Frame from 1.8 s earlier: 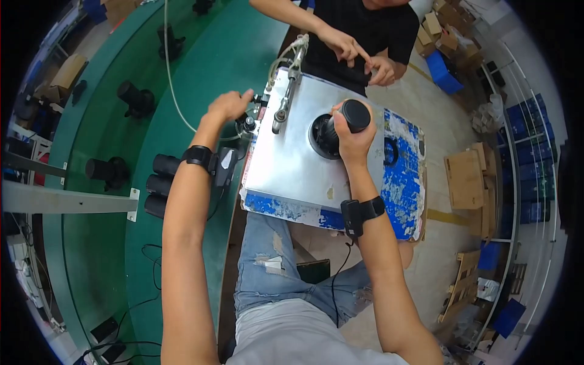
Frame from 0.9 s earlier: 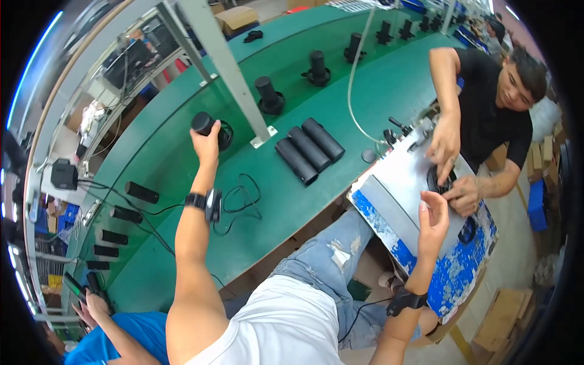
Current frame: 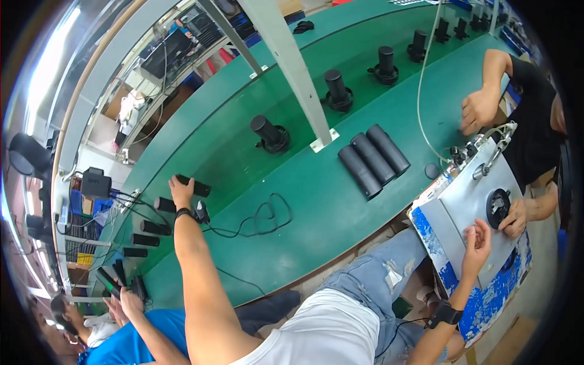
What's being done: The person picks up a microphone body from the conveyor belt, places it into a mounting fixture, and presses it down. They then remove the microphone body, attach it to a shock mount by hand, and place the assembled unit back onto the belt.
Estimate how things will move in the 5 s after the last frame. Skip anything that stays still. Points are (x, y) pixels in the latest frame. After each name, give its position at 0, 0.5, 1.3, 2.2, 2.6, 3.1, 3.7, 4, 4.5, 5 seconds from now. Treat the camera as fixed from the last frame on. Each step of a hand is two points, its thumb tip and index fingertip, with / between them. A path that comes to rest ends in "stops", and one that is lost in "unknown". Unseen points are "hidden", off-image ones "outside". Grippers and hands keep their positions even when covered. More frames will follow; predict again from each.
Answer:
black microphone body: (193, 186) (247, 168) (464, 268) (507, 209) (508, 210) (508, 210) (521, 230) (407, 236) (388, 249) (400, 219)
black ring shock mount: (498, 208) (498, 208) (498, 208) (498, 208) (498, 208) (498, 208) (508, 231) (405, 259) (403, 268) (393, 253)
left hand: (188, 178)/(171, 174) (224, 159)/(214, 155) (436, 286)/(445, 263) (425, 262)/(428, 268) (450, 226)/(453, 230) (460, 134)/(448, 132) (462, 237)/(481, 197) (414, 263)/(423, 231) (389, 300)/(429, 251) (405, 279)/(422, 217)
right hand: (474, 229)/(477, 220) (469, 228)/(470, 223) (482, 272)/(480, 253) (506, 194)/(515, 194) (510, 198)/(516, 189) (509, 198)/(515, 193) (520, 243)/(535, 215) (454, 283)/(472, 244) (449, 296)/(455, 266) (441, 271)/(440, 259)

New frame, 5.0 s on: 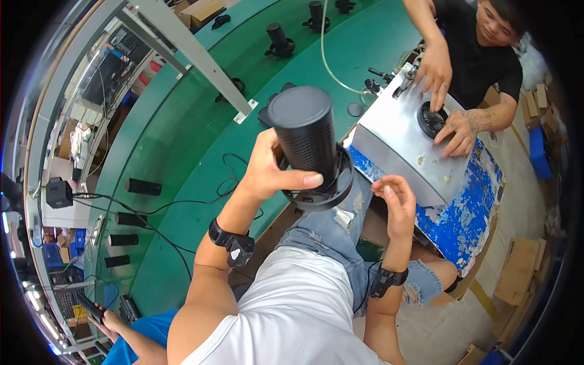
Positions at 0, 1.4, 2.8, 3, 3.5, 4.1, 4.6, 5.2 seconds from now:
black microphone body: (307, 139) (195, 118) stops
black microphone body: (143, 187) hidden (484, 173) (487, 172) (455, 135) (443, 82) (442, 88) (444, 97)
black ring shock mount: (318, 178) (201, 130) stops
left hand: (318, 182)/(321, 124) (145, 159)/(127, 159) (415, 202)/(421, 153) (425, 209)/(432, 166) (409, 151)/(423, 183) (392, 167)/(399, 172) (376, 115)/(382, 115) (376, 71)/(372, 70)
right hand: (387, 190)/(382, 180) (373, 190)/(370, 187) (478, 180)/(464, 153) (480, 189)/(468, 164) (492, 192)/(490, 149) (442, 102)/(453, 99) (441, 101)/(448, 97) (440, 103)/(446, 101)

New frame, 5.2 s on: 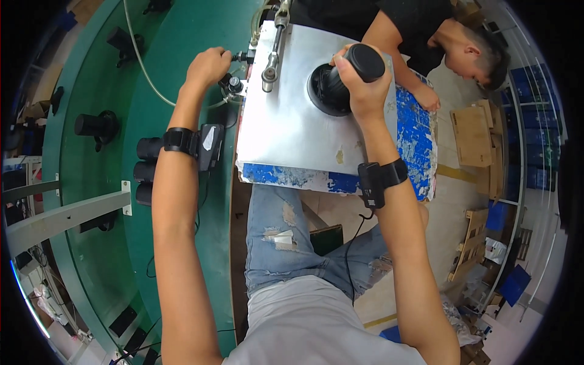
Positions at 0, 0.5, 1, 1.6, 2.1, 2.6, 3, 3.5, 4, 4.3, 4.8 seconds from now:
black microphone body: (353, 73) (453, 37) (415, 216) (420, 237) (390, 245) (253, 273) (98, 270) (98, 226) stops
black microphone body: (122, 320) (122, 320) (122, 320) (122, 320) (122, 320) (122, 320) (122, 320) (122, 320) (104, 312) (198, 344) (368, 217)
black ring shock mount: (331, 90) (417, 39) (366, 247) (370, 257) (336, 265) (269, 256) (110, 249) (112, 224) stops
left hand: (231, 50)/(225, 50) (213, 86)/(198, 55) (368, 271)/(333, 162) (352, 294)/(360, 188) (315, 237)/(327, 189) (263, 270)/(223, 242) (98, 257)/(98, 266) (83, 278)/(79, 289) (97, 311)/(96, 315) (165, 300)/(161, 293) (321, 246)/(322, 204)
right hand: (340, 64)/(347, 57) (486, 15)/(467, 11) (446, 348)/(520, 197) (440, 333)/(508, 226) outside/(462, 251) (262, 304)/(229, 262) (278, 222)/(266, 203) (303, 207)/(298, 196) (311, 207)/(305, 198) (313, 225)/(299, 209) (397, 227)/(375, 166)

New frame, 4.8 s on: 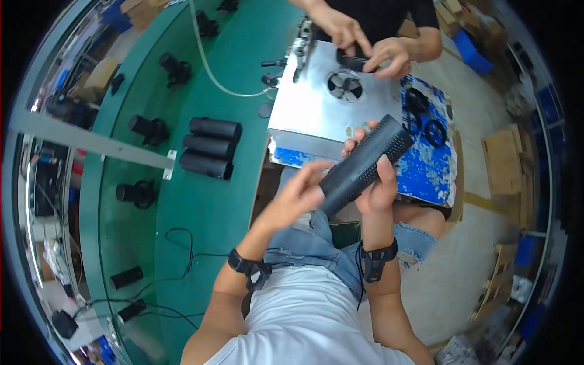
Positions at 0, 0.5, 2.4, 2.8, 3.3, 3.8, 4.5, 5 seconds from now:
black microphone body: (363, 166) (385, 182) (394, 72) (396, 112) (401, 120) (401, 120) (407, 111) (353, 68)
left hand: (321, 189)/(326, 162) (327, 168)/(358, 194) (316, 124)/(315, 122) (318, 125)/(316, 123) (316, 123)/(315, 121) (316, 122)/(314, 121) (317, 124)/(316, 122) (320, 127)/(318, 124)
right hand: (385, 163)/(366, 125) (433, 193)/(417, 148) (430, 72)/(418, 40) (397, 111)/(405, 77) (402, 120)/(404, 93) (401, 121)/(404, 94) (448, 114)/(415, 83) (338, 60)/(344, 55)

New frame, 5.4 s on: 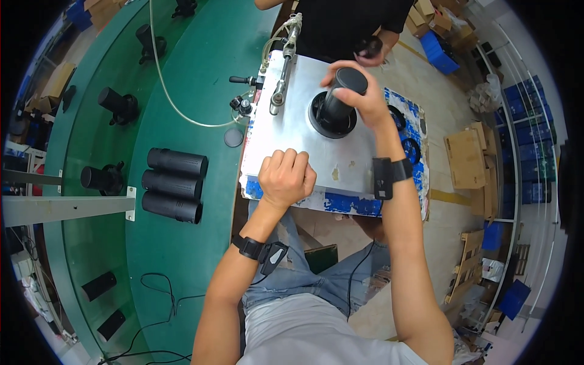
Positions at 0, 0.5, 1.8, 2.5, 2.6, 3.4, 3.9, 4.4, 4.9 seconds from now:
black microphone body: (342, 96) (348, 99) (180, 192) (98, 187) stops
black microphone body: (99, 286) (99, 286) (99, 286) (99, 286) (99, 286) (291, 289) (379, 262) (418, 263) (386, 245)
black ring shock mount: (332, 115) (332, 115) (219, 211) (110, 188) stops
left hand: (304, 164)/(302, 162) (238, 69)/(236, 63) (210, 241)/(174, 200) (81, 219)/(68, 224) (74, 224)/(63, 231) (286, 278)/(303, 261) (350, 269)/(343, 233) (360, 261)/(359, 212) (339, 208)/(349, 218)
right hand: (336, 92)/(332, 70) (333, 87)/(347, 85) (287, 248)/(280, 176) (358, 167)/(356, 152) (360, 167)/(358, 151) (286, 274)/(265, 257) (381, 253)/(371, 217) (438, 233)/(429, 187) (417, 280)/(430, 223)

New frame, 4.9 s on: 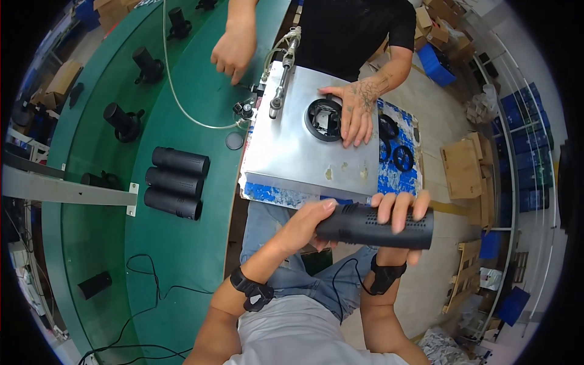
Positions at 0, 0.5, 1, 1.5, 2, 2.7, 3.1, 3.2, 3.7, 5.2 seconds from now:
black microphone body: (374, 226) (363, 125) (379, 125) (402, 155) (345, 57) (338, 83) (325, 83) (328, 83) (330, 85) (442, 284)
black ring shock mount: (326, 120) (326, 120) (326, 120) (326, 120) (326, 120) (326, 120) (326, 120) (326, 120) (326, 120) (349, 231)
left hand: (332, 202)/(342, 214) (290, 159)/(289, 160) (292, 155)/(291, 160) (291, 157)/(288, 163) (290, 159)/(287, 164) (292, 158)/(289, 162) (291, 159)/(289, 164) (291, 159)/(289, 164) (283, 152)/(284, 153) (335, 255)/(328, 181)
right hand: (408, 269)/(418, 212) (404, 174)/(414, 132) (424, 170)/(432, 129) (449, 182)/(455, 148) (373, 131)/(366, 91) (330, 95)/(336, 81) (322, 87)/(341, 69) (323, 87)/(333, 74) (336, 88)/(348, 83) (417, 244)/(411, 105)

